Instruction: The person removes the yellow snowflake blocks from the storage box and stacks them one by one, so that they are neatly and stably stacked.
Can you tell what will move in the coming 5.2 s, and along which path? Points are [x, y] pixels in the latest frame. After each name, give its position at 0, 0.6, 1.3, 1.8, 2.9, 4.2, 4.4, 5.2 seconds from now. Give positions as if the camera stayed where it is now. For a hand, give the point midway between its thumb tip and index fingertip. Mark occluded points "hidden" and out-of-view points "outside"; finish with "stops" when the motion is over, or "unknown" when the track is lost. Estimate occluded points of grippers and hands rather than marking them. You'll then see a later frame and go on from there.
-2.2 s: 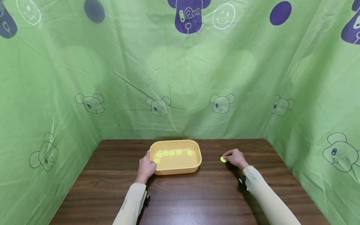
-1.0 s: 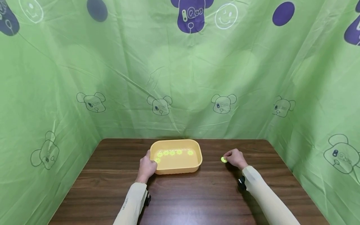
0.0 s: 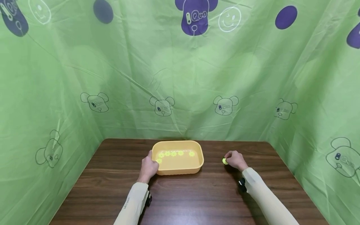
yellow snowflake block: [181, 153] [181, 153] [181, 153] [180, 153] [181, 154] [183, 153] [183, 153] [196, 144]
right hand: [226, 161] [221, 151] [185, 146] [182, 155] [180, 156] [182, 155] [182, 155] [195, 144]

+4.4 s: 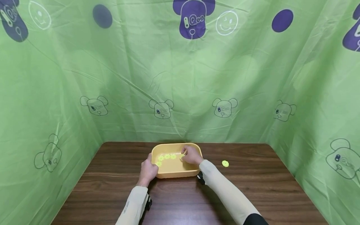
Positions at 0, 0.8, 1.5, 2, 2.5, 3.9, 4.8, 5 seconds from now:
yellow snowflake block: [183, 155] [195, 146] [222, 153] [225, 161] stops
right hand: [182, 158] [195, 146] [222, 152] [225, 160] [226, 162] stops

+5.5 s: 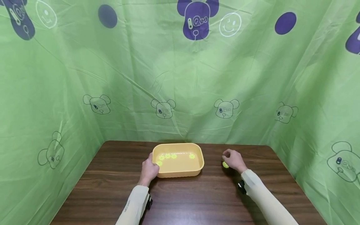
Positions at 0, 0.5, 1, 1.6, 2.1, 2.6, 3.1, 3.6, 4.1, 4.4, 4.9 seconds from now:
yellow snowflake block: [174, 156] [174, 156] [174, 156] [173, 155] [174, 156] [175, 158] [183, 148] [213, 148] [225, 161] [226, 164] [226, 165]
right hand: [223, 157] [196, 144] [178, 155] [176, 159] [178, 159] [176, 160] [183, 150] [213, 147] [226, 160] [226, 162] [224, 163]

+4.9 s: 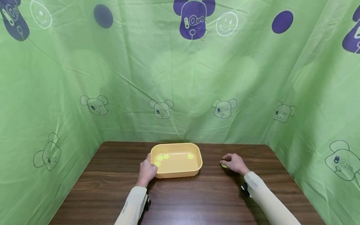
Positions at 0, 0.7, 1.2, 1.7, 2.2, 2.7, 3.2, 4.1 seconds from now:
right hand: [222, 162] [221, 165] [220, 163] [206, 149] [170, 156] [160, 165] stops

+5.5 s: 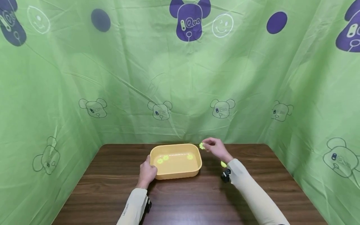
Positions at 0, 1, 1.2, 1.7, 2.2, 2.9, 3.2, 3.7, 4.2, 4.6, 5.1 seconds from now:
yellow snowflake block: [202, 146] [224, 162] stops
right hand: [202, 145] [225, 160] [224, 160] [224, 161] [224, 162] [224, 162] [224, 162] [224, 158] [212, 146] [183, 146] [166, 158]

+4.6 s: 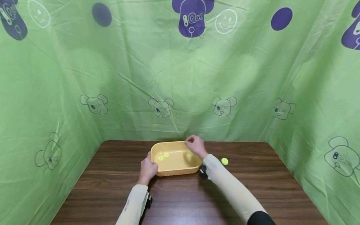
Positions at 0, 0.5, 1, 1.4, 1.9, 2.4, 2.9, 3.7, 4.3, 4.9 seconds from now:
yellow snowflake block: [166, 154] [166, 154] [167, 155] [168, 156] [170, 156] [192, 140] [222, 150] [225, 160] stops
right hand: [184, 143] [166, 155] [166, 158] [168, 159] [170, 158] [192, 140] [222, 150] [225, 159] stops

